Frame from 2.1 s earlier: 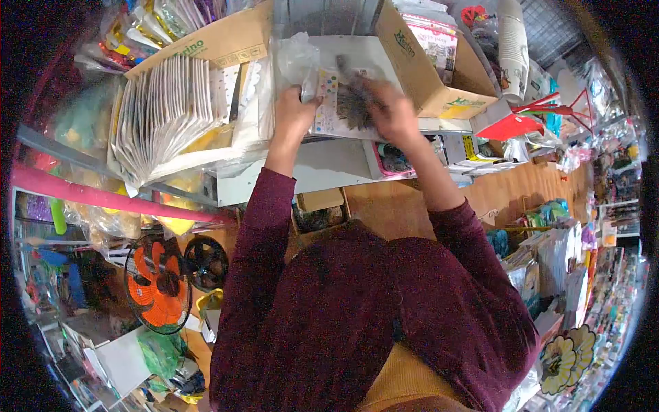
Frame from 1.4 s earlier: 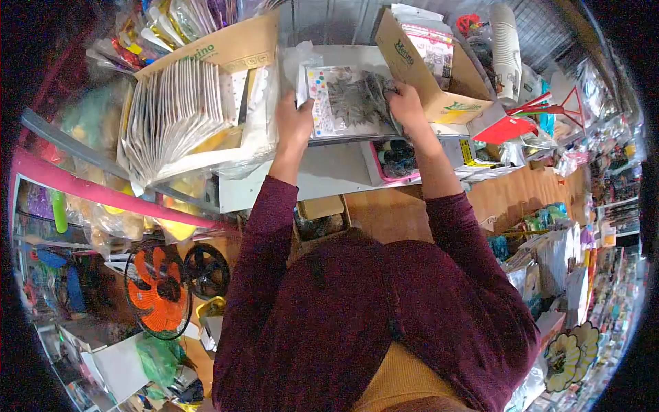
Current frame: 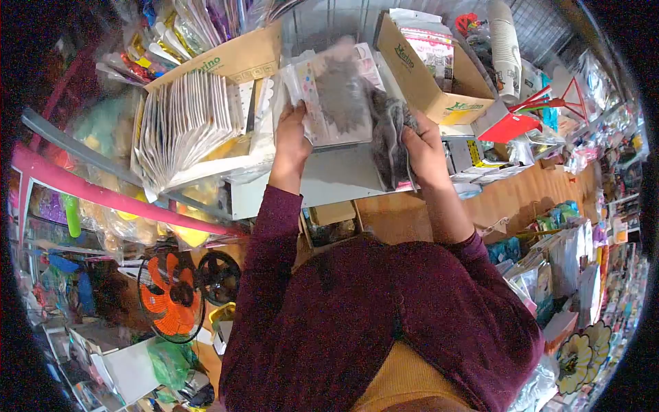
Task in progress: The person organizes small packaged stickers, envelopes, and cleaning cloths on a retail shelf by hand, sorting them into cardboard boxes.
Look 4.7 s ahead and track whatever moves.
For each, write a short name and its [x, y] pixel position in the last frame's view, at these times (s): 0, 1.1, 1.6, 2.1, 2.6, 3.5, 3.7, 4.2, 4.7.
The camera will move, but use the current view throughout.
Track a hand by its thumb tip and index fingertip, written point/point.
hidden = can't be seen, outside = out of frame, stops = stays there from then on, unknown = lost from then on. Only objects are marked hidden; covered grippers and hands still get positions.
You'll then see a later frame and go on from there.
grey cleaning cloth: [391, 136] [339, 115] [347, 147] [416, 99] [398, 82] [360, 87] [451, 105] [467, 120] [330, 105]
dark silver star banner packet: [338, 98] [358, 154] [364, 133] [392, 150] [389, 149] [380, 160] [376, 144] [367, 136] hidden
blue star banner packet: hidden [299, 164] [302, 159] [313, 151] [319, 152] [309, 152] [285, 140] [352, 114] [342, 130]
left hand: [300, 101]/[308, 92] [298, 173]/[311, 162] [316, 162]/[331, 153] [329, 152]/[344, 144] [338, 149]/[356, 143] [351, 163]/[352, 152] [344, 124]/[345, 117] [349, 140]/[359, 135] [344, 155]/[351, 150]
right hand: [396, 130]/[385, 114] [355, 137]/[343, 118] [355, 172]/[337, 154] [422, 109]/[417, 94] [409, 96]/[402, 70] [376, 92]/[370, 79] [465, 98]/[457, 81] [484, 120]/[479, 102] [350, 109]/[336, 92]

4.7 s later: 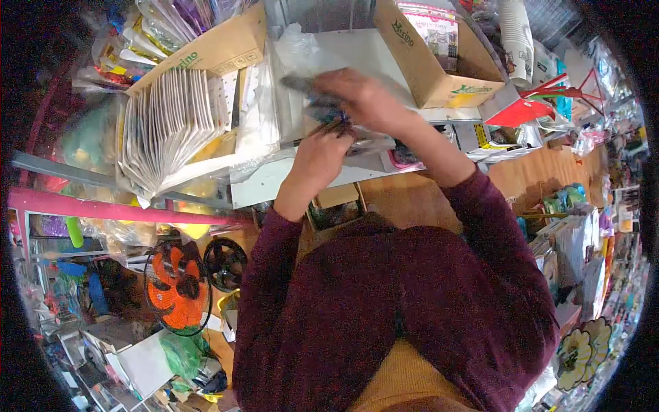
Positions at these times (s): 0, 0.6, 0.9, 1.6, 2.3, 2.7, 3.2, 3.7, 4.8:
grey cleaning cloth: [317, 95] [360, 87] [357, 64] [368, 63] stops
blue star banner packet: [335, 118] [338, 109] [339, 117] [335, 127] [335, 130] [336, 136] [337, 139] stops
left hand: [339, 146]/[346, 140] [339, 141]/[347, 126] [329, 150]/[338, 135] [327, 169]/[329, 162] [331, 171]/[329, 164] [337, 172]/[336, 163] [336, 175]/[336, 167] [339, 171]/[338, 162] [335, 174]/[334, 166]
right hand: [342, 96]/[324, 78] [375, 98]/[372, 93] [370, 66]/[366, 50] [336, 92]/[336, 83] [348, 98]/[343, 92] [353, 111]/[349, 105] [355, 119]/[349, 112] [371, 135]/[348, 116] [378, 109]/[351, 101]

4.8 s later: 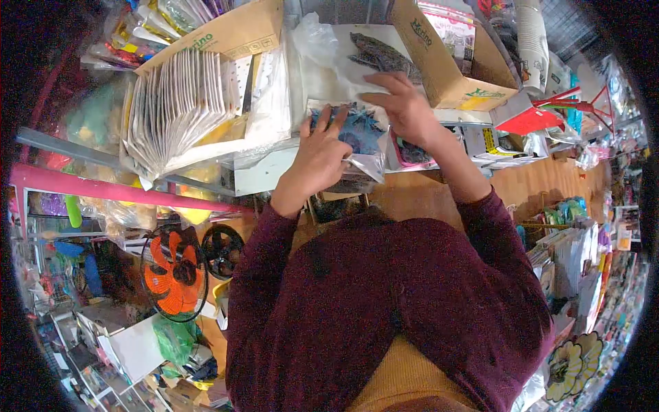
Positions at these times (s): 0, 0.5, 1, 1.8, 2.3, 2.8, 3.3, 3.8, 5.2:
dark silver star banner packet: hidden hidden hidden [368, 150] [437, 37] [513, 19] [466, 41] [458, 36] [458, 36]
blue star banner packet: [349, 134] [347, 134] [349, 134] [366, 116] hidden hidden hidden hidden hidden
left hand: [345, 166]/[343, 159] [344, 161]/[343, 154] [342, 163]/[337, 159] [348, 148]/[342, 141] outside outside [468, 5]/outside [459, 5]/outside [399, 204]/[402, 197]
right hand: [392, 105]/[366, 94] [376, 119]/[358, 104] [405, 128]/[387, 111] [438, 147]/[436, 135] [445, 150]/[444, 138] [455, 149]/[456, 139] [453, 146]/[452, 136] [453, 143]/[452, 132] [388, 82]/[386, 72]

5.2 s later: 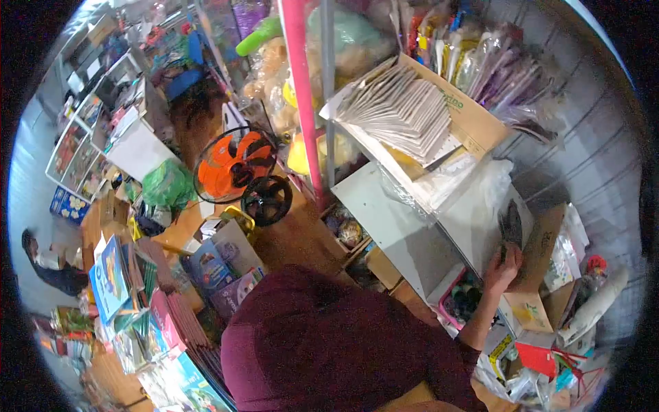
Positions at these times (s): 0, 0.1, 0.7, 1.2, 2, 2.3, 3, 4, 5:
grey cleaning cloth: [511, 227] [511, 227] [511, 227] [511, 227] [511, 227] [511, 227] [512, 221] [497, 213] [500, 233]
blue star banner packet: hidden hidden hidden hidden [373, 78] [367, 72] [472, 232] stops
stack of banner packets with blue stars: [355, 95] [355, 95] [355, 95] [374, 85] [358, 72] [356, 57] [470, 256] stops
left hand: [416, 320]/[422, 319] [412, 318]/[418, 316] [369, 159]/[347, 131] [371, 111]/[356, 81] [356, 95]/[338, 79] [348, 85]/[340, 76] [449, 229]/[442, 226] [465, 229]/[468, 214] [465, 227]/[467, 214]
right hand: [501, 251]/[506, 244] [503, 251]/[508, 245] [502, 251]/[506, 246] [502, 252]/[505, 247] [499, 250]/[503, 247] [502, 252]/[505, 249] [504, 232]/[512, 220] [490, 224]/[496, 214] [487, 251]/[494, 240]

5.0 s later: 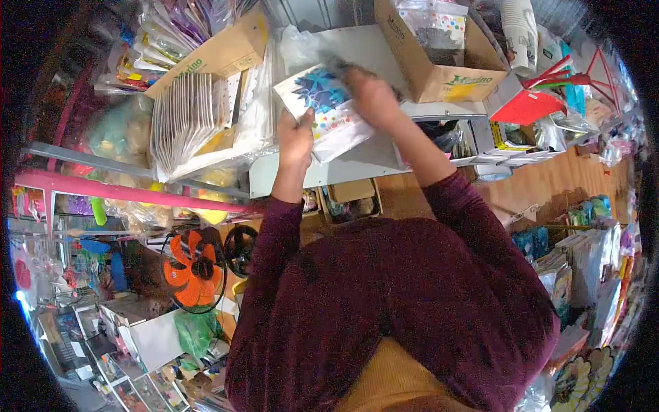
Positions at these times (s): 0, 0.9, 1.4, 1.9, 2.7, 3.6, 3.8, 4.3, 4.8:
grey cleaning cloth: [348, 72] [368, 71] [369, 73] [380, 69] [357, 76] [370, 67] [367, 62] [375, 66] [374, 68]
blue star banner packet: [322, 105] [319, 75] [321, 75] [315, 42] [313, 90] [304, 64] outside [444, 25] [446, 38]
stack of banner packets with blue stars: [329, 122] [313, 76] stops
left hand: [311, 111]/[302, 101] [316, 117]/[323, 84] [318, 117]/[319, 104] [261, 48]/[256, 50] [304, 100]/[277, 84] [275, 72]/[269, 62] outside [450, 6]/outside [421, 17]/outside
right hand: [357, 97]/[352, 83] [381, 80]/[380, 66] [382, 80]/[382, 69] [397, 80]/[395, 70] [378, 72]/[377, 60] [370, 83]/[366, 67] stops

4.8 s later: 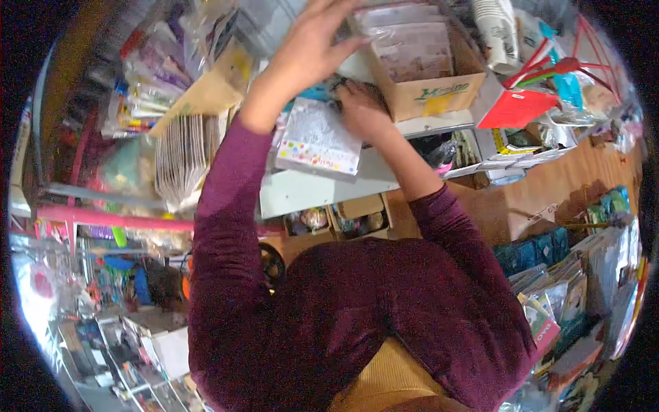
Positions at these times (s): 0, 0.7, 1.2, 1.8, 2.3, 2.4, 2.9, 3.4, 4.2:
grey cleaning cloth: [350, 91] [331, 88] [316, 128] [329, 95] [392, 76] [372, 81] [346, 98] [349, 97] [353, 101]
light silver star banner packet: [319, 138] [310, 146] [317, 153] [313, 141] [317, 116] [340, 135] [330, 145] [264, 28] [419, 49]
left hand: [361, 37]/[365, 1] [315, 166]/[322, 163] [316, 167]/[315, 158] [320, 157]/[316, 148] [292, 152]/[292, 134] [313, 159]/[315, 144] [314, 156]/[319, 144] [224, 70]/[225, 53] [404, 26]/[400, 17]
right hand: [347, 107]/[344, 94] [352, 103]/[343, 87] [318, 158]/[296, 135] [349, 112]/[341, 93] [400, 92]/[404, 51] [383, 111]/[376, 72] [348, 120]/[342, 104] [352, 114]/[345, 102] [351, 114]/[346, 102]

